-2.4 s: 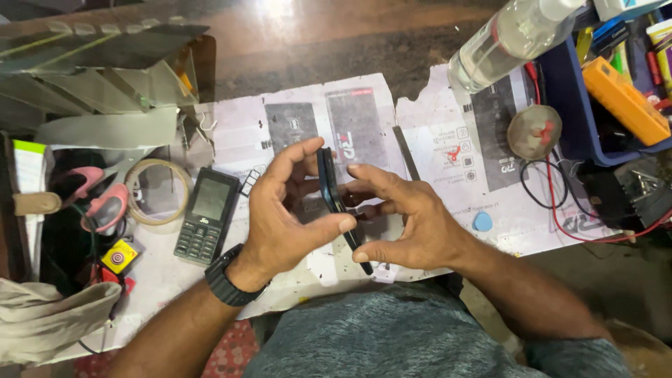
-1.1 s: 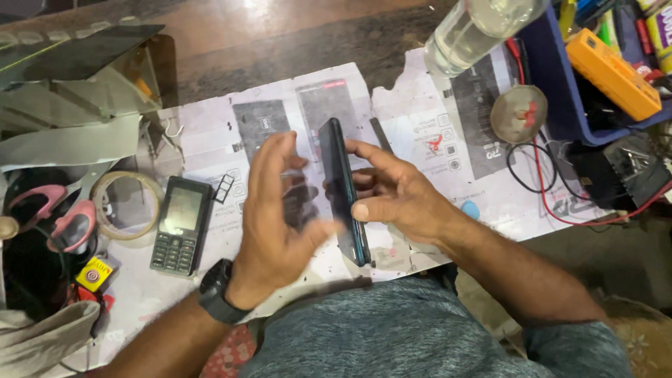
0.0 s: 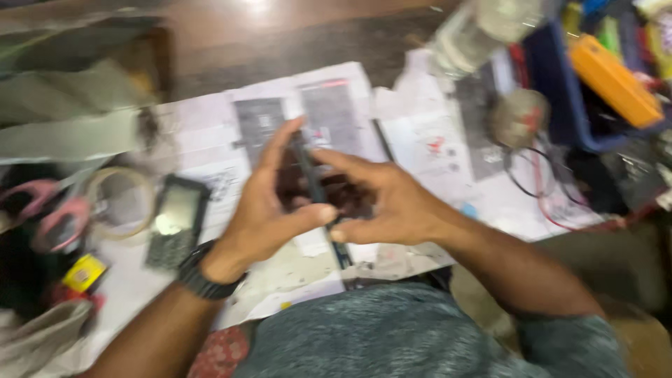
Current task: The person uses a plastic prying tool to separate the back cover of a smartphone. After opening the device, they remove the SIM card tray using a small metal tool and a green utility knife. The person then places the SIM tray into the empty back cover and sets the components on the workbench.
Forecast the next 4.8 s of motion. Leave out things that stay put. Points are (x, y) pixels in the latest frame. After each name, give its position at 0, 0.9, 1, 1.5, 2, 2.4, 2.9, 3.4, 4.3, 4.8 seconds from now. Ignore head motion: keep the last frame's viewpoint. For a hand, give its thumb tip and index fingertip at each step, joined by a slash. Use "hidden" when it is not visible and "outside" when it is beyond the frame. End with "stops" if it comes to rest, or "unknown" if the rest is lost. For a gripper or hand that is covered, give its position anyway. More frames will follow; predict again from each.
smartphone body with yellow-edged battery: (320, 196) (334, 201) (332, 201) (336, 202) stops
dark phone back cover: (320, 200) (333, 203) (331, 203) (335, 203) (337, 203) (338, 202) (346, 199) (341, 202) stops
blue plastic prying pick: (467, 211) (475, 232) (461, 235) (359, 220) (360, 216) (358, 213) (364, 205) (352, 208) (355, 201) (354, 201)
left hand: (329, 213)/(297, 119) (344, 213)/(301, 130) (345, 212)/(300, 128) (349, 214)/(302, 129) (358, 240)/(302, 128) (362, 238)/(297, 127) (368, 231)/(300, 130) (364, 228)/(301, 131) (364, 222)/(304, 132) (369, 228)/(299, 137)
right hand: (337, 235)/(315, 151) (480, 241)/(476, 221) (467, 240)/(461, 225) (369, 224)/(363, 210) (369, 220)/(362, 207) (363, 219)/(360, 209) (367, 214)/(364, 205) (362, 211)/(361, 198) (369, 206)/(359, 187) (362, 204)/(351, 190)

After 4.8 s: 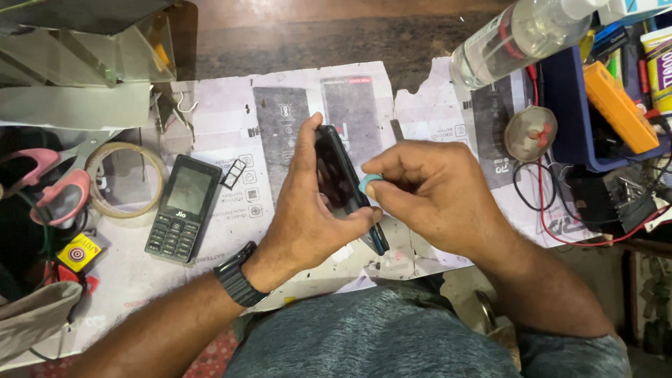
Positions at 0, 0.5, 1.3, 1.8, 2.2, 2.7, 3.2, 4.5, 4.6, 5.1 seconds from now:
blue plastic prying pick: (370, 184) (370, 176) (366, 178) (354, 188) (358, 172) (359, 177) (355, 147) (461, 189) (462, 190) (467, 196)
left hand: (376, 215)/(313, 115) (355, 200)/(319, 111) (356, 200)/(322, 112) (356, 199)/(321, 116) (359, 198)/(322, 119) (362, 199)/(330, 118) (365, 201)/(332, 124) (358, 204)/(334, 122) (355, 202)/(330, 120) (350, 201)/(322, 109)
right hand: (373, 189)/(363, 175) (367, 184)/(361, 174) (362, 184)/(358, 178) (365, 189)/(360, 177) (363, 175)/(356, 167) (365, 181)/(360, 168) (357, 155)/(352, 144) (457, 189)/(462, 177) (443, 191)/(450, 172) (371, 240)/(358, 158)

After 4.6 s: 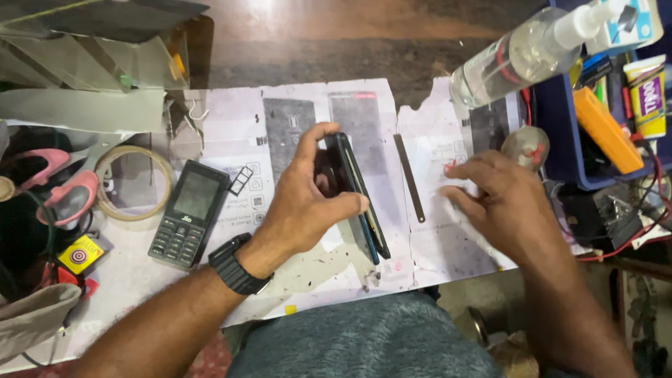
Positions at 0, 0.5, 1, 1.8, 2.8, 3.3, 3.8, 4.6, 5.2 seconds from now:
smartphone body with yellow-edged battery: (363, 194) (358, 187) (364, 190) (380, 156) (381, 199) (383, 222) (370, 219) (375, 208) (366, 197)
dark phone back cover: (356, 195) (350, 189) (352, 190) (328, 176) (299, 127) stops
left hand: (362, 202)/(339, 127) (357, 202)/(332, 117) (359, 206)/(337, 115) (314, 168)/(334, 130) (294, 113)/(276, 90) (354, 221)/(352, 188) (346, 255)/(340, 233) (364, 221)/(343, 142) (353, 207)/(337, 143)
right hand: (440, 198)/(446, 180) (376, 239)/(362, 165) (376, 239)/(362, 163) (420, 174)/(372, 154) (422, 205)/(386, 191) (433, 217)/(396, 204) (397, 223)/(399, 174) (373, 176)/(338, 140) (375, 167)/(367, 120)

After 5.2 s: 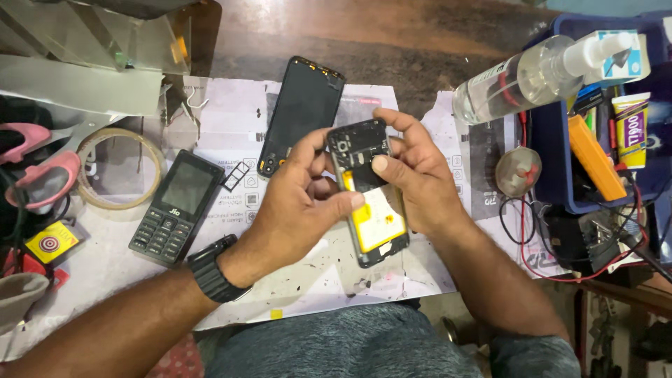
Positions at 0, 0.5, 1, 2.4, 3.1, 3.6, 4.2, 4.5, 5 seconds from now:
smartphone body with yellow-edged battery: (369, 192) (357, 214) (353, 214) (220, 141) (299, 158) (317, 190) (326, 183) stops
black SIM card tray: (234, 176) (234, 176) (234, 176) (239, 179) (318, 169) (384, 161) (374, 161) stops
left hand: (355, 200)/(345, 135) (347, 185)/(367, 165) (346, 185)/(365, 168) (197, 117)/(224, 84) (279, 127)/(300, 102) (328, 165)/(336, 140) (334, 163)/(339, 138) (337, 169)/(337, 144) (341, 175)/(333, 144)
right hand: (380, 163)/(376, 116) (391, 187)/(397, 147) (387, 194)/(402, 167) (254, 184)/(246, 174) (293, 240)/(290, 235) (400, 158)/(407, 143) (396, 159)/(401, 154) (392, 159)/(399, 155) (389, 155)/(402, 151)

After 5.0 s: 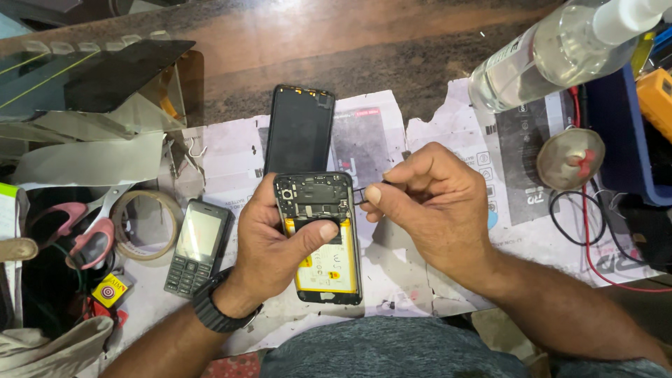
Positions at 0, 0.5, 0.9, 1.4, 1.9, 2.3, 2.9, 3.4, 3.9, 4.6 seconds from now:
smartphone body with yellow-edged battery: (320, 237) (324, 232) (319, 232) (319, 234) (314, 243) (317, 259) (317, 249) (319, 254) (309, 272) (301, 278)
black SIM card tray: (364, 195) (363, 190) (361, 187) (362, 191) (359, 202) (354, 227) (342, 225) (363, 222) (343, 245) (341, 247)
left hand: (330, 227)/(319, 193) (334, 223)/(315, 192) (333, 222)/(313, 192) (320, 212)/(312, 194) (308, 206)/(308, 197) (306, 209)/(319, 194) (304, 207)/(312, 192) (311, 208)/(319, 194) (311, 216)/(331, 205) (301, 225)/(322, 213)
right hand: (378, 192)/(392, 184) (379, 185)/(391, 182) (379, 182)/(387, 178) (379, 187)/(388, 182) (380, 202)/(383, 188) (371, 243)/(370, 209) (350, 236)/(362, 221) (389, 222)/(386, 211) (367, 240)/(371, 239) (374, 239)/(360, 241)

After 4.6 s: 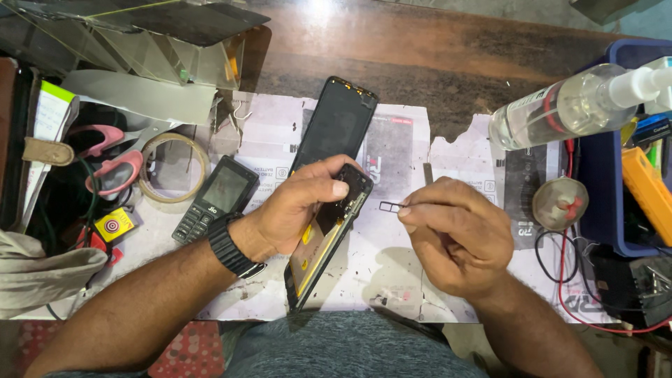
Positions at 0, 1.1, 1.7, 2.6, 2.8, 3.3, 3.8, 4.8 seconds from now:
smartphone body with yellow-edged battery: (329, 236) (357, 224) (346, 229) (352, 218) (351, 216) (349, 215) (347, 213) (349, 209)
black SIM card tray: (393, 208) (400, 201) (403, 197) (404, 200) (405, 196) (402, 188) (400, 186) (399, 182)
left hand: (345, 187)/(364, 183) (371, 191)/(368, 173) (362, 182)/(373, 179) (366, 184)/(365, 170) (365, 181)/(363, 170) (362, 178)/(358, 168) (358, 175)/(354, 166) (358, 174)/(351, 162)
right hand: (414, 214)/(407, 210) (402, 201)/(407, 206) (420, 207)/(413, 198) (419, 210)/(419, 194) (419, 206)/(418, 192) (416, 201)/(418, 186) (412, 200)/(415, 185) (411, 197)/(415, 182)

